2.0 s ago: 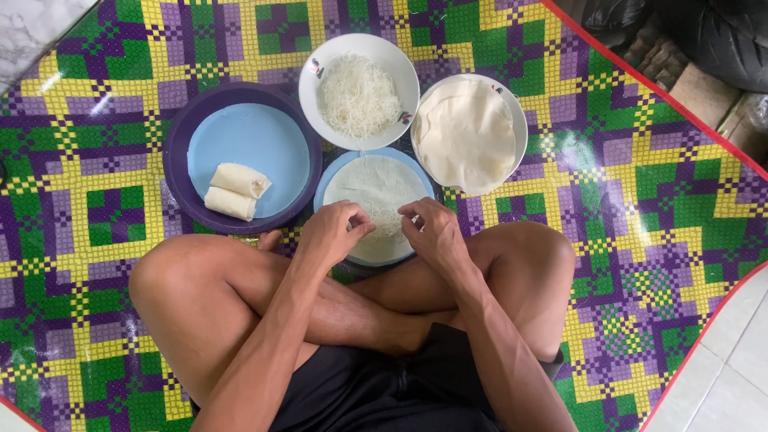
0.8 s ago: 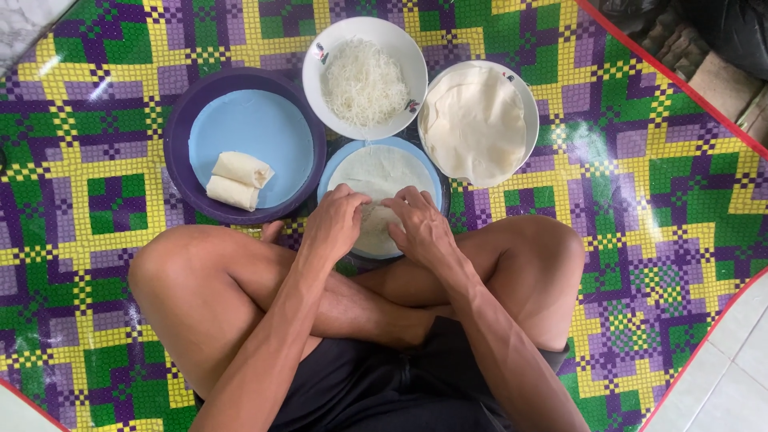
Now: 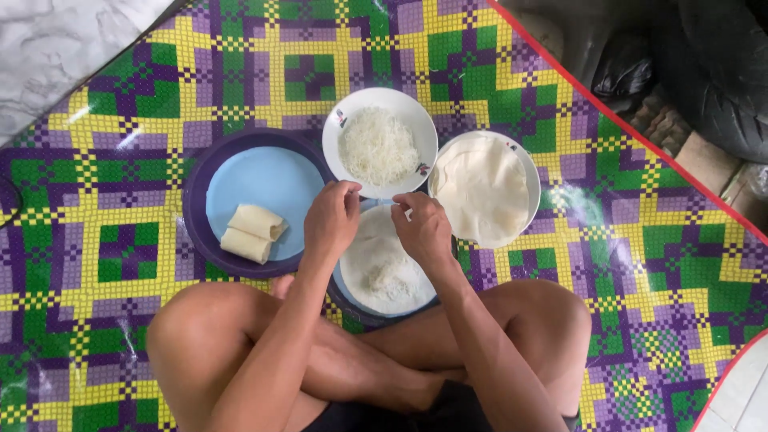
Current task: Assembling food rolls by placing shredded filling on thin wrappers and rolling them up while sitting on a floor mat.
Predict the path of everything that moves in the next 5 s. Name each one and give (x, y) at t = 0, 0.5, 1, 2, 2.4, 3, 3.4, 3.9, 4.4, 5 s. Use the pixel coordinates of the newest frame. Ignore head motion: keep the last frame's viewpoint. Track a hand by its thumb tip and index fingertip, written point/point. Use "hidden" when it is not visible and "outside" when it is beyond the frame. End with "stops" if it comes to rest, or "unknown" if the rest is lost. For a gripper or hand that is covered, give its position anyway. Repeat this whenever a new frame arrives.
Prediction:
left hand: (354, 198)/(359, 193) (345, 188)/(354, 181) (353, 195)/(359, 189) (382, 244)/(383, 245) (366, 217)/(371, 212) (361, 206)/(369, 200) (374, 224)/(380, 218) (386, 264)/(385, 260) (375, 259)/(380, 256) (378, 275)/(381, 254)
right hand: (395, 210)/(395, 203) (376, 188)/(379, 197) (400, 204)/(400, 209) (421, 251)/(418, 246) (388, 212)/(395, 198) (394, 206)/(395, 209) (403, 258)/(399, 254) (408, 265)/(403, 257) (407, 264)/(401, 257) (402, 270)/(394, 256)

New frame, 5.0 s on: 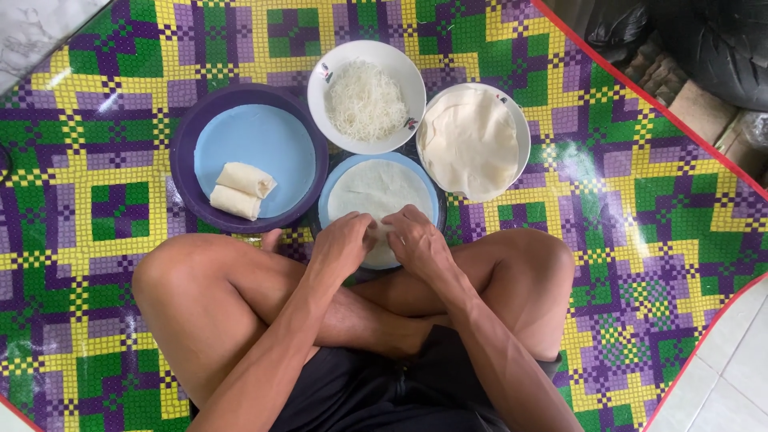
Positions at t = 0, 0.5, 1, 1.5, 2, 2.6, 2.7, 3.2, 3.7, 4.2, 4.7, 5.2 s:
small clump of shredded white filling: (380, 235) (373, 236) (365, 232) (374, 229) (378, 228) (377, 230) (376, 227) (379, 232) (381, 233) (369, 227) (379, 226) (373, 229)
left hand: (370, 240)/(372, 220) (365, 227)/(362, 228) (349, 219)/(352, 218) (357, 234)/(360, 214) (369, 240)/(365, 217) (370, 242)/(366, 217) (370, 243)/(364, 216) (372, 244)/(369, 219) (374, 244)/(371, 222) (346, 216)/(348, 199) (351, 217)/(354, 204) (375, 243)/(370, 207)
right hand: (393, 236)/(386, 222) (373, 240)/(373, 219) (380, 236)/(369, 225) (391, 239)/(380, 211) (394, 241)/(390, 214) (390, 242)/(385, 218) (389, 246)/(387, 216) (397, 243)/(389, 223) (399, 235)/(389, 217) (370, 243)/(373, 219) (378, 242)/(385, 209) (386, 241)/(381, 215)

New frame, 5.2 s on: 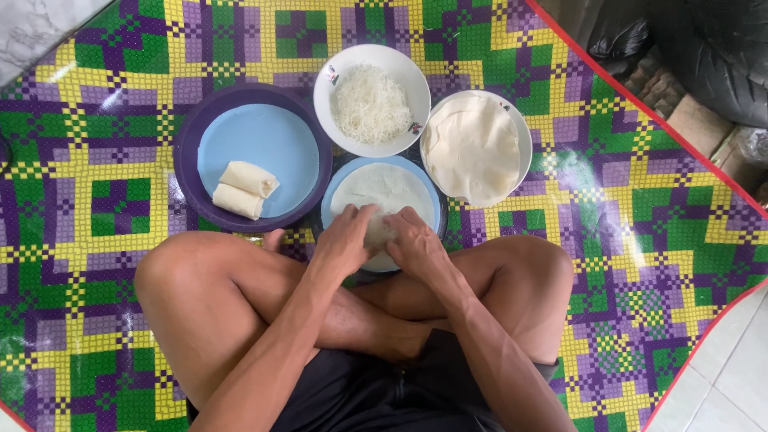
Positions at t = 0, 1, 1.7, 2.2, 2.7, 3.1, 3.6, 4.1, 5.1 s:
left hand: (378, 246)/(374, 211) (374, 248)/(375, 220) (377, 244)/(376, 226) (366, 241)/(358, 211) (359, 247)/(355, 217) (367, 242)/(366, 223) (371, 231)/(365, 239) (370, 241)/(370, 214) (379, 227)/(369, 234)
right hand: (388, 245)/(384, 219) (397, 246)/(390, 222) (402, 240)/(393, 223) (381, 258)/(384, 215) (375, 243)/(373, 224) (396, 245)/(388, 226) (415, 231)/(404, 222) (396, 253)/(397, 218) (394, 222)/(401, 232)

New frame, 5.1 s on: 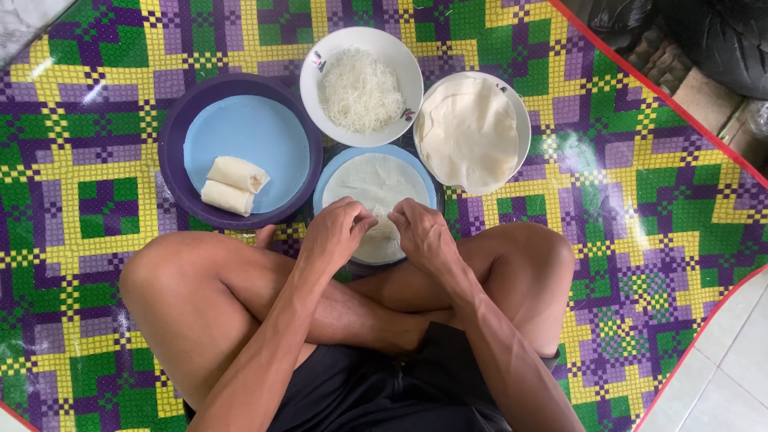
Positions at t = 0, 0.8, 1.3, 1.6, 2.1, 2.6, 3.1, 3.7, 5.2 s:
left hand: (374, 218)/(364, 226) (366, 207)/(371, 212) (374, 201)/(362, 204) (358, 148)/(358, 141) (344, 126)/(350, 120) (344, 124)/(350, 118) (366, 168)/(368, 164) (339, 140)/(338, 129) (371, 192)/(375, 189)
right hand: (389, 212)/(396, 222) (399, 207)/(406, 228) (395, 206)/(417, 232) (386, 176)/(387, 171) (376, 121)/(376, 124) (373, 118)/(371, 124) (383, 204)/(381, 197) (375, 162)/(376, 156) (420, 197)/(402, 184)

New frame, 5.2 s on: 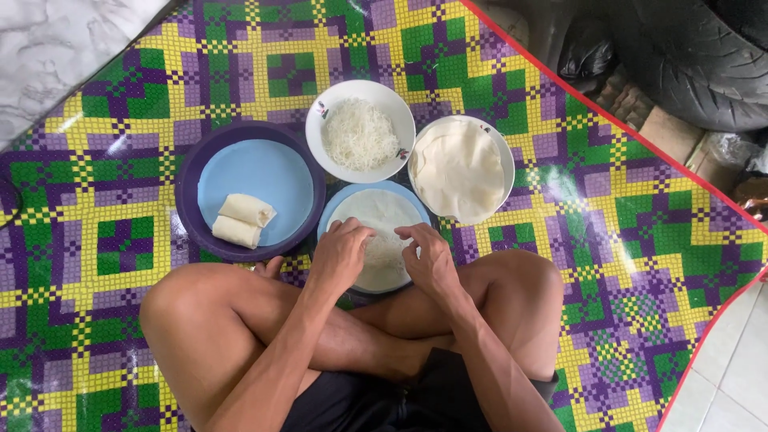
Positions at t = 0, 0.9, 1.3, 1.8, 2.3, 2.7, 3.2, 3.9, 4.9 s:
small clump of shredded white filling: (383, 251) (383, 251) (383, 251) (379, 270) (377, 264) (377, 265) (376, 267) (377, 264) (358, 266)
left hand: (367, 239)/(371, 237) (331, 184)/(342, 169) (338, 188)/(346, 180) (370, 278)/(376, 250) (374, 270)/(368, 258) (375, 271)/(371, 252) (372, 271)/(369, 259) (370, 274)/(363, 254) (345, 244)/(344, 244)
right hand: (412, 243)/(395, 232) (362, 181)/(363, 183) (376, 206)/(378, 204) (390, 272)/(385, 259) (388, 270)/(385, 259) (390, 269)/(386, 253) (387, 273)/(384, 258) (393, 276)/(384, 253) (356, 277)/(360, 254)

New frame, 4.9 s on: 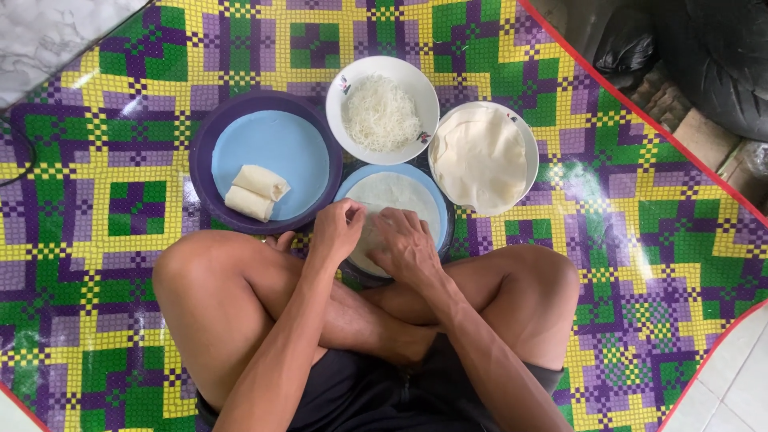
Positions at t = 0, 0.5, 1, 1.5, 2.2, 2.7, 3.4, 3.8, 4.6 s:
small clump of shredded white filling: (376, 236) (384, 233) (391, 238) (391, 238) (384, 235) (391, 238) stops
left hand: (364, 214)/(362, 214) (369, 221)/(369, 221) (369, 220)/(371, 222) (372, 222)/(371, 221) (365, 211)/(369, 211) (368, 212)/(372, 210) (384, 249)/(383, 228) (388, 250)/(385, 221) (385, 226)/(378, 230)
right hand: (373, 248)/(378, 225) (397, 243)/(396, 228) (401, 227)/(398, 216) (404, 214)/(405, 214) (385, 246)/(387, 223) (415, 230)/(399, 222) (405, 246)/(398, 231) (409, 243)/(390, 220) (404, 227)/(412, 234)

